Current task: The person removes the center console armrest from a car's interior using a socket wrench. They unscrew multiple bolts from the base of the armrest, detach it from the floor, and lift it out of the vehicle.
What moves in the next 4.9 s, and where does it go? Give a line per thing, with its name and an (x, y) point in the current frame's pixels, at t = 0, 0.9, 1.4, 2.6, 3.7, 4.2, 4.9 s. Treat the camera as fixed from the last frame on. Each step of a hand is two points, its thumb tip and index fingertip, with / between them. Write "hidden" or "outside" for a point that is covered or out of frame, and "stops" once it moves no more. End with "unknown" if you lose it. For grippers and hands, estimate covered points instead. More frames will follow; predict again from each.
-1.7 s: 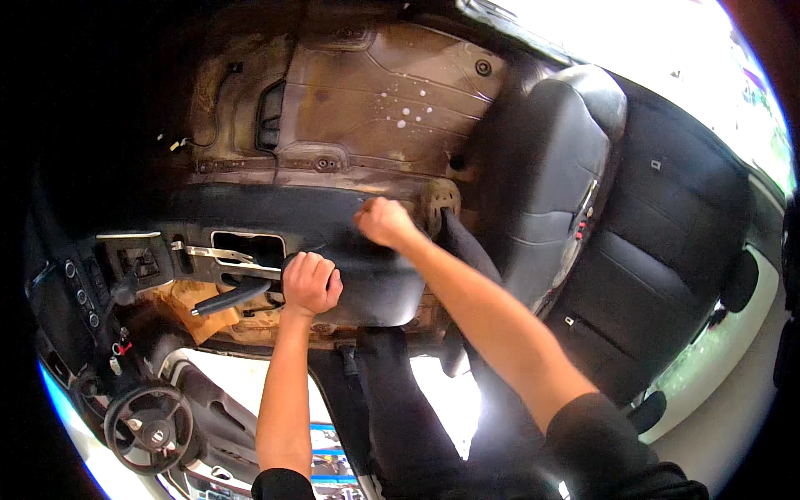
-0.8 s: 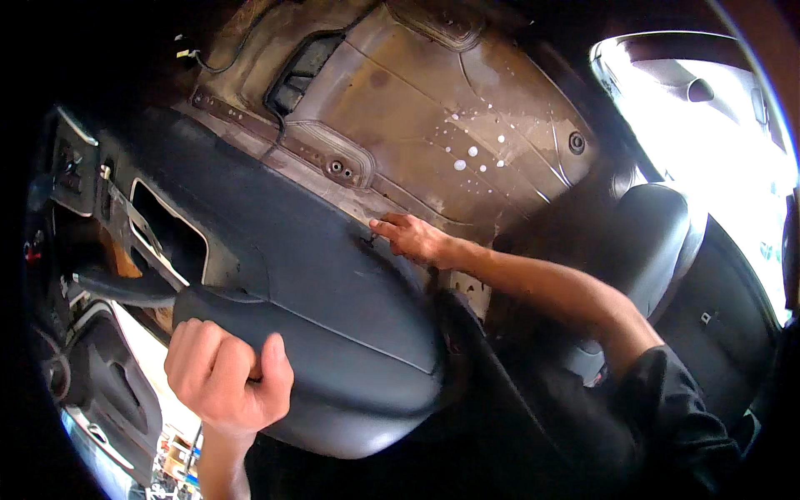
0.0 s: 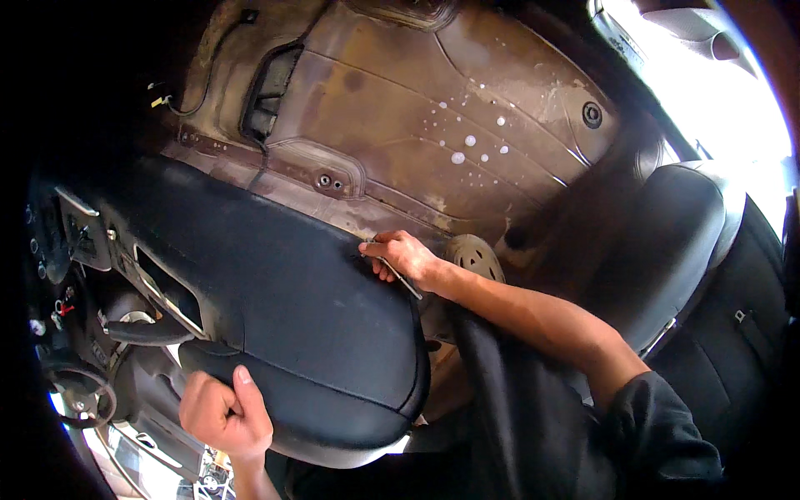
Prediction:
chrome ratchet socket wrench: (396, 272) (390, 281) (402, 268) hidden (383, 246) (393, 265) (403, 266)
left hand: (235, 367)/(234, 409) (237, 367)/(234, 410) (241, 367)/(236, 405) (262, 361)/(246, 406) (262, 358)/(251, 393) (255, 360)/(241, 404) (254, 355)/(239, 400)
right hand: (362, 246)/(371, 261) (361, 250)/(371, 268) (360, 260)/(372, 260) (381, 250)/(374, 237) (388, 263)/(400, 255) (373, 267)/(388, 268) (387, 261)/(390, 259)

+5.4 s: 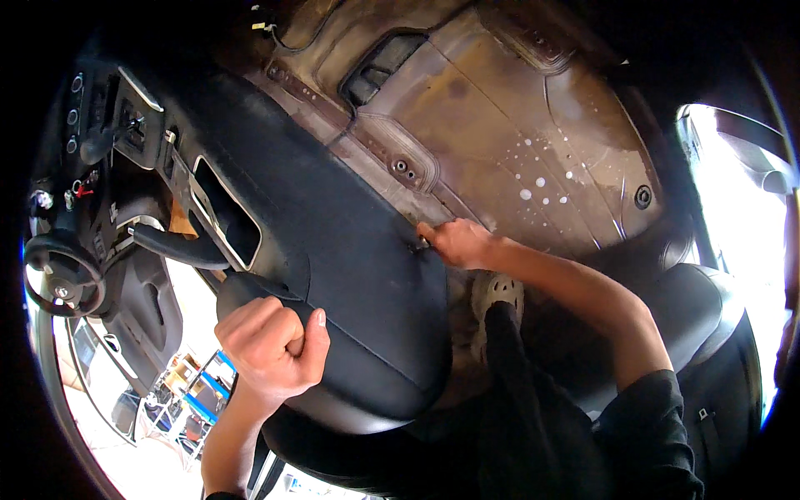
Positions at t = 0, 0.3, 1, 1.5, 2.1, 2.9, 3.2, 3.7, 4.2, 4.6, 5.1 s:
chrome ratchet socket wrench: (425, 241) (445, 259) (445, 255) (438, 270) (443, 266) (422, 243) (446, 265) (443, 255) (443, 260) (431, 244) (419, 243)
left hand: (315, 311)/(285, 351) (315, 310)/(286, 349) (312, 312)/(284, 350) (303, 308)/(282, 344) (309, 309)/(286, 346) (312, 310)/(287, 345) (312, 312)/(287, 347) (311, 312)/(286, 348) (306, 313)/(282, 348) (302, 311)/(278, 349) (296, 310)/(275, 346)
right hand: (439, 251)/(427, 231) (438, 260)/(428, 241) (429, 258)/(426, 242) (420, 259)/(423, 262) (433, 263)/(432, 261) (442, 245)/(421, 233) (434, 263)/(424, 254) (429, 259)/(423, 248) (434, 260)/(425, 251) (431, 256)/(432, 246) (435, 238)/(408, 229)

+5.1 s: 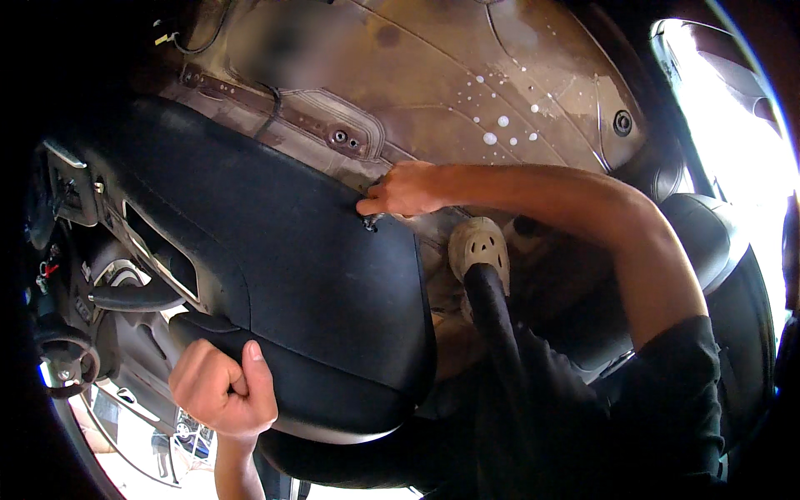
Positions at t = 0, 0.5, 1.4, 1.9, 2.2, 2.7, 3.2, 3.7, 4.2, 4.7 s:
chrome ratchet socket wrench: (378, 217) (405, 242) (392, 216) (402, 239) (385, 212) (408, 244) (374, 218) (401, 245) (370, 188) (371, 197)
right hand: (395, 207)/(361, 205) (388, 239)/(388, 242) (400, 230)/(378, 219) (383, 235)/(385, 235) (398, 225)/(379, 216) (384, 238)/(388, 232) (400, 212)/(377, 208) (380, 238)/(385, 244) (390, 206)/(374, 211) (380, 210)/(368, 201)

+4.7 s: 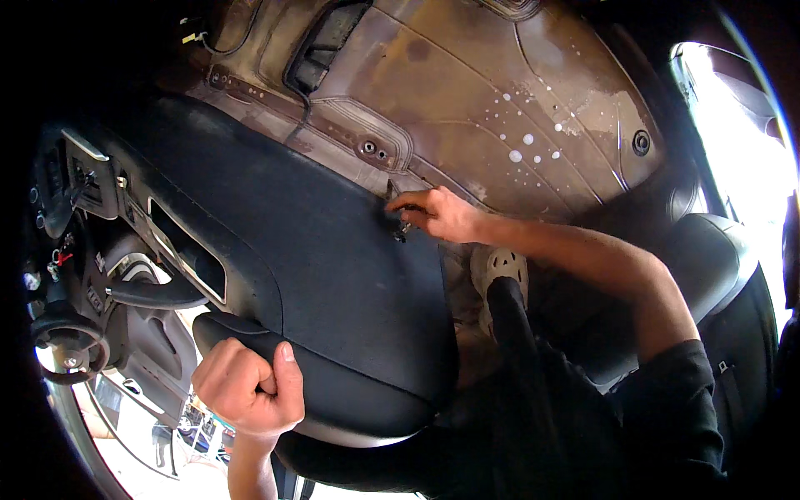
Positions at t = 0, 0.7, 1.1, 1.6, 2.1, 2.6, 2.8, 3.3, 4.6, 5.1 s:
chrome ratchet socket wrench: (399, 207) (386, 231) (404, 253) (428, 247) (408, 210) (373, 193) (373, 242) (471, 200) (419, 191) (406, 221)
right hand: (407, 221)/(396, 211) (423, 236)/(390, 231) (412, 260)/(401, 252) (433, 260)/(419, 230) (433, 212)/(421, 204) (383, 203)/(366, 177) (396, 237)/(364, 228) (429, 238)/(417, 231) (415, 213)/(421, 203) (405, 220)/(410, 216)

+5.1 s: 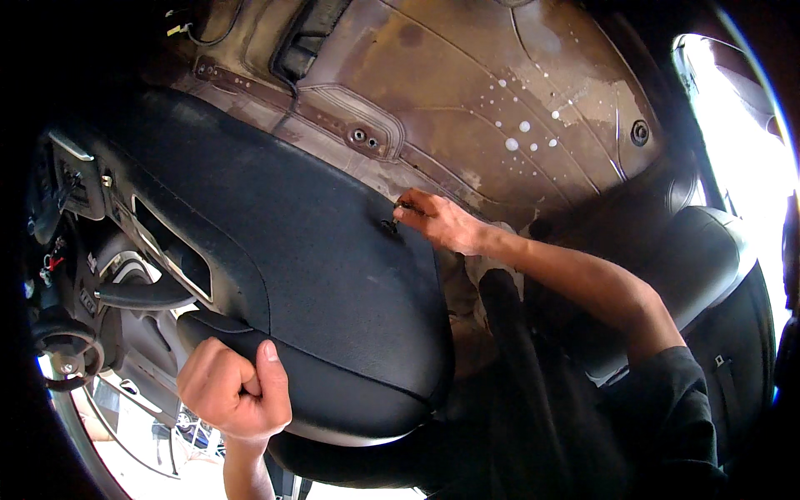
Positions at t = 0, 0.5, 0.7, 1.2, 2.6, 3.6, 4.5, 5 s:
chrome ratchet socket wrench: (399, 211) (400, 209) (401, 209) (432, 232) (437, 232) (423, 206) (408, 239) hidden
right hand: (398, 210)/(402, 206) (399, 210)/(406, 208) (399, 210)/(407, 208) (396, 217)/(412, 223) (412, 230)/(407, 211) (422, 217)/(421, 206) (402, 225)/(402, 226) (396, 227)/(397, 220)

